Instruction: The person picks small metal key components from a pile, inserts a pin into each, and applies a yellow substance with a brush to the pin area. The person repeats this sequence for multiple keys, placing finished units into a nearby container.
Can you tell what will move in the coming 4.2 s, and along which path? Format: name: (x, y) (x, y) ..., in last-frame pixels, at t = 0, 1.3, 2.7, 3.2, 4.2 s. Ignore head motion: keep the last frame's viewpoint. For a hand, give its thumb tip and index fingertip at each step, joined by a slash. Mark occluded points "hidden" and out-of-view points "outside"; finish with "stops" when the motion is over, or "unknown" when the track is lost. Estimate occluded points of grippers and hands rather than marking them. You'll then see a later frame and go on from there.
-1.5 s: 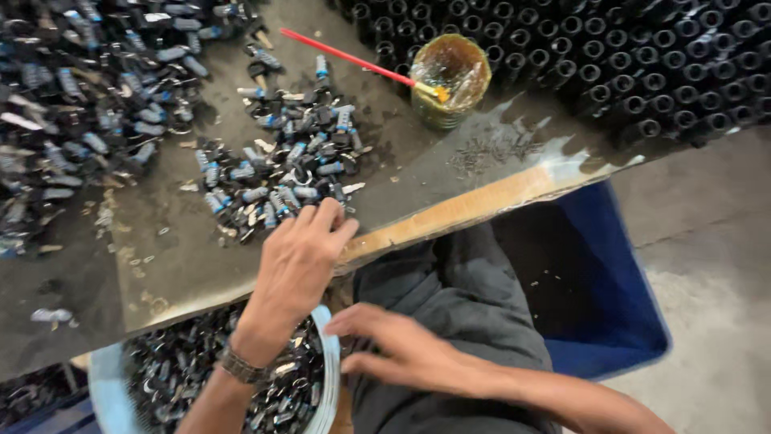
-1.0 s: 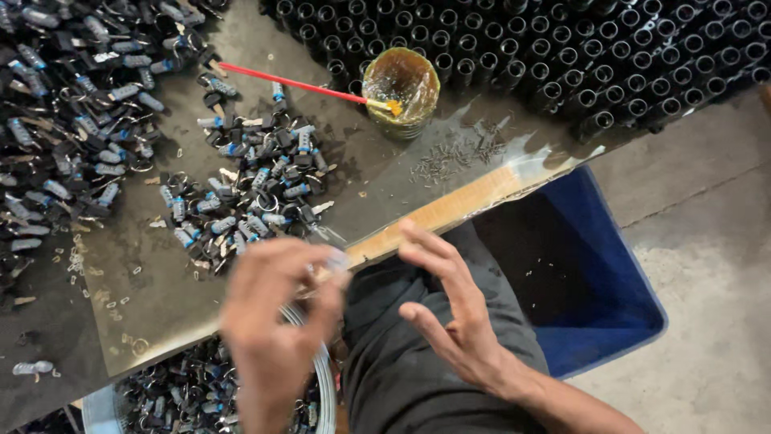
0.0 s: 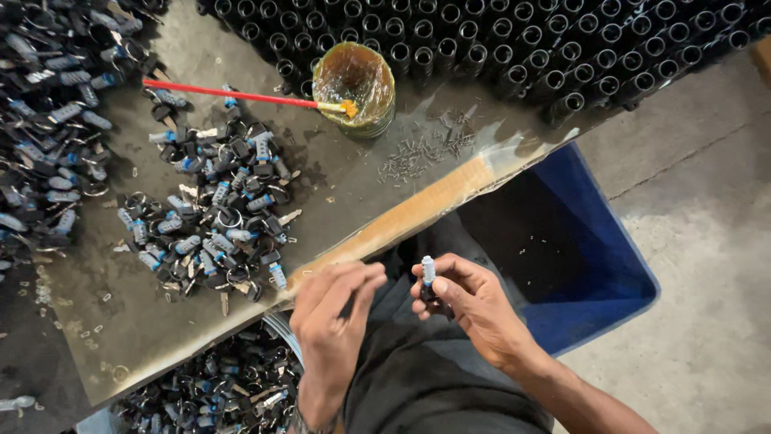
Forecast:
red-handled brush: (249, 96) (249, 96) (249, 96) (197, 136) (305, 301)
left hand: (379, 279)/(372, 269) (413, 288)/(408, 279) (249, 114)/(241, 99) (201, 127)/(218, 130) (304, 296)/(313, 290)
right hand: (439, 281)/(420, 273) (435, 291)/(427, 279) (435, 291)/(430, 278) (443, 277)/(438, 266) (439, 279)/(441, 275)

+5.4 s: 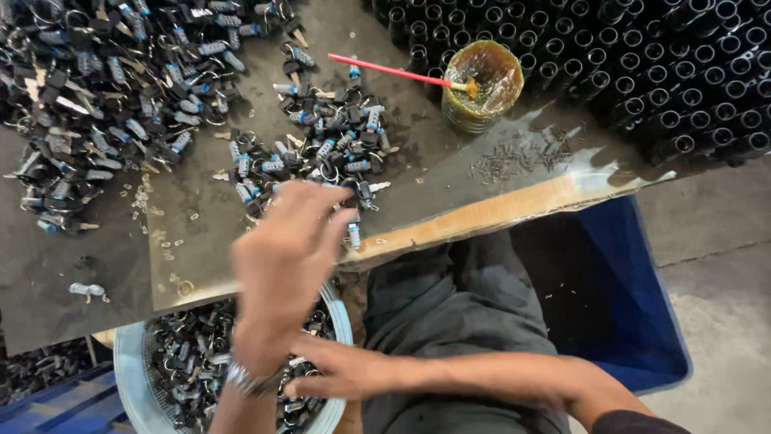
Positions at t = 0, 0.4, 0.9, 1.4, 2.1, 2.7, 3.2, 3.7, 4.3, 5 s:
grey and blue lock cylinder with keys: hidden hidden (457, 263) (489, 290) (474, 291) (462, 294) (461, 299) (460, 299) (461, 302) (468, 300)
left hand: (346, 215)/(339, 198) (363, 193)/(357, 189) (438, 327)/(438, 307) (481, 222)/(475, 186) (444, 290)/(444, 278) (450, 296)/(445, 285) (447, 298)/(445, 285) (448, 297)/(446, 286) (451, 303)/(448, 283) (383, 77)/(383, 67)
right hand: (293, 392)/(272, 346) (414, 314)/(397, 298) (447, 276)/(418, 283) (497, 302)/(466, 296) (482, 301)/(465, 288) (475, 305)/(463, 295) (478, 293)/(467, 300) (477, 293)/(468, 300) (478, 297)/(465, 303) (475, 308)/(468, 299)

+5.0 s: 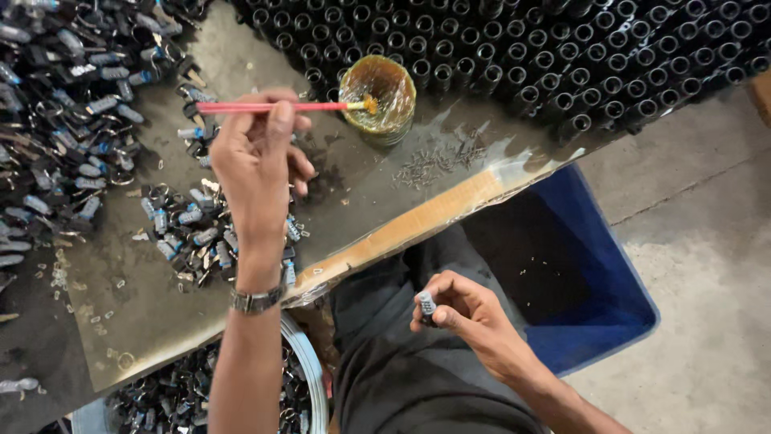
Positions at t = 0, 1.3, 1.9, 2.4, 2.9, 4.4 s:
red-handled brush: (287, 107) (308, 290) (318, 304) (315, 308) (321, 306) (283, 111)
grey and blue lock cylinder with keys: (426, 305) (425, 274) (424, 285) (420, 290) (418, 289) (401, 291)
left hand: (284, 107)/(285, 95) (293, 289)/(301, 281) (308, 303)/(314, 294) (305, 307)/(311, 298) (306, 306)/(313, 298) (287, 154)/(272, 139)
right hand: (433, 312)/(427, 304) (438, 284)/(433, 277) (435, 290)/(433, 284) (430, 290)/(428, 286) (428, 290)/(425, 288) (424, 311)/(404, 289)

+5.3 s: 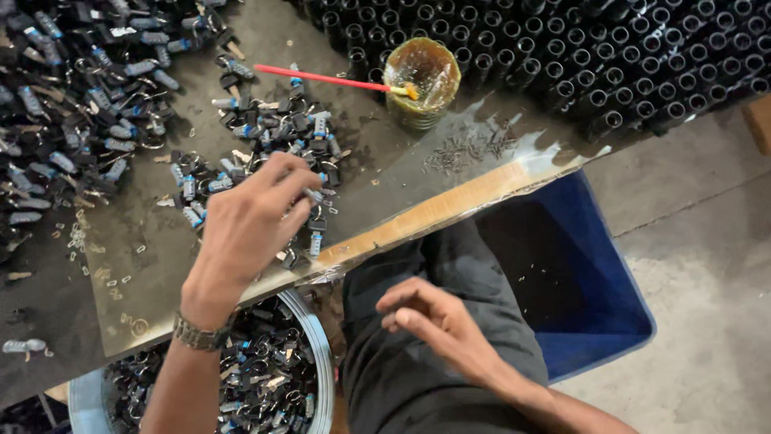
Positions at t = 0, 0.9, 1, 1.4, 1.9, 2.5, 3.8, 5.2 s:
grey and blue lock cylinder with keys: (314, 195) (435, 291) (435, 290) (448, 283) (454, 289) (460, 282) (441, 284) (436, 289)
left hand: (307, 199)/(311, 184) (370, 210)/(394, 177) (381, 209)/(399, 174) (347, 289)/(360, 268) (390, 195)/(416, 168) (400, 224)/(400, 192) (402, 289)/(398, 286) (424, 289)/(414, 286)
right hand: (399, 316)/(385, 305) (427, 303)/(423, 298) (429, 303)/(424, 300) (457, 287)/(442, 294) (461, 296)/(435, 302) (464, 286)/(442, 293) (453, 286)/(441, 279) (445, 309)/(445, 292)

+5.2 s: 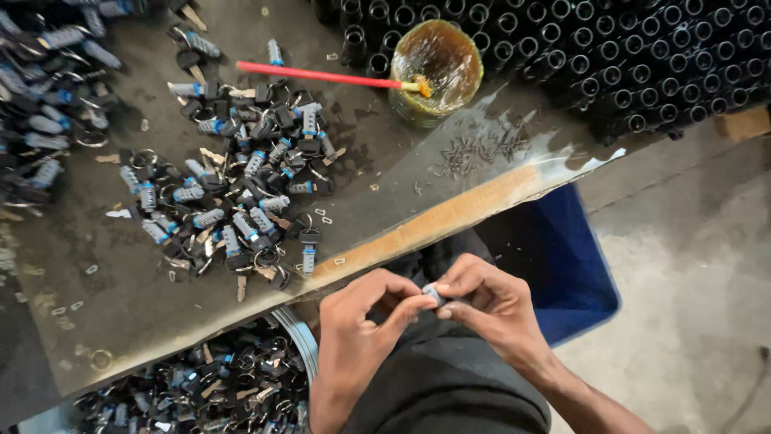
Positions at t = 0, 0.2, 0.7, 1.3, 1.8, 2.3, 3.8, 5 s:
red-handled brush: (334, 77) (334, 77) (337, 70) (329, 103) (279, 102) (320, 146) (331, 316) (350, 107)
grey and blue lock cylinder with keys: (434, 294) (436, 298) (441, 281) (442, 265) (438, 255) (436, 255) (431, 266) hidden
left hand: (423, 297)/(413, 293) (438, 294)/(422, 292) (330, 63)/(321, 53) (304, 96)/(308, 86) (253, 101)/(262, 91) (287, 142)/(304, 138) (332, 306)/(330, 297) (308, 195)/(298, 176)
right hand: (441, 312)/(441, 294) (443, 313)/(449, 298) (449, 296)/(442, 273) (448, 278)/(441, 256) (446, 271)/(438, 249) (445, 269)/(436, 249) (447, 275)/(439, 262) (289, 404)/(268, 356)

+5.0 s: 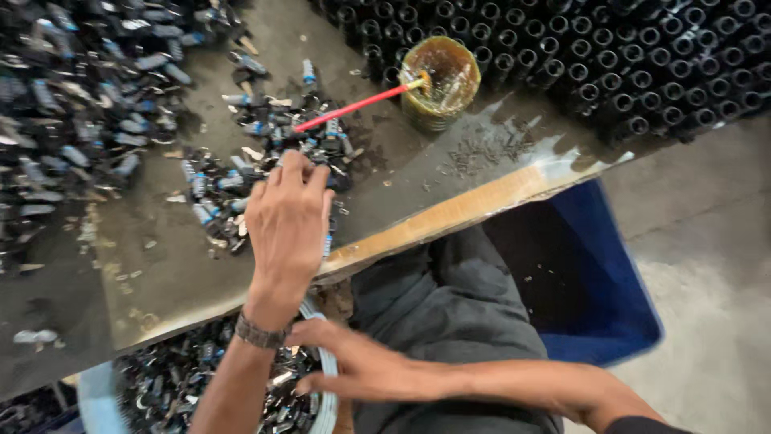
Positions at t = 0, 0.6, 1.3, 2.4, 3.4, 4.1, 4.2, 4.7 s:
red-handled brush: (363, 104) (363, 104) (363, 104) (363, 104) (364, 81) (381, 73) (378, 84) (383, 75)
grey and blue lock cylinder with keys: hidden (415, 277) (474, 269) (446, 283) (451, 290) (453, 282) stops
left hand: (333, 195)/(325, 178) (415, 285)/(413, 260) (424, 251)/(424, 230) (436, 290)/(432, 278) (357, 83)/(358, 76) (361, 77)/(364, 67) (362, 83)/(365, 76) (374, 60)/(378, 69)
right hand: (304, 387)/(288, 340) (412, 295)/(413, 252) (472, 283)/(465, 279) (448, 300)/(451, 293) (453, 303)/(457, 294) (454, 293)/(459, 285) stops

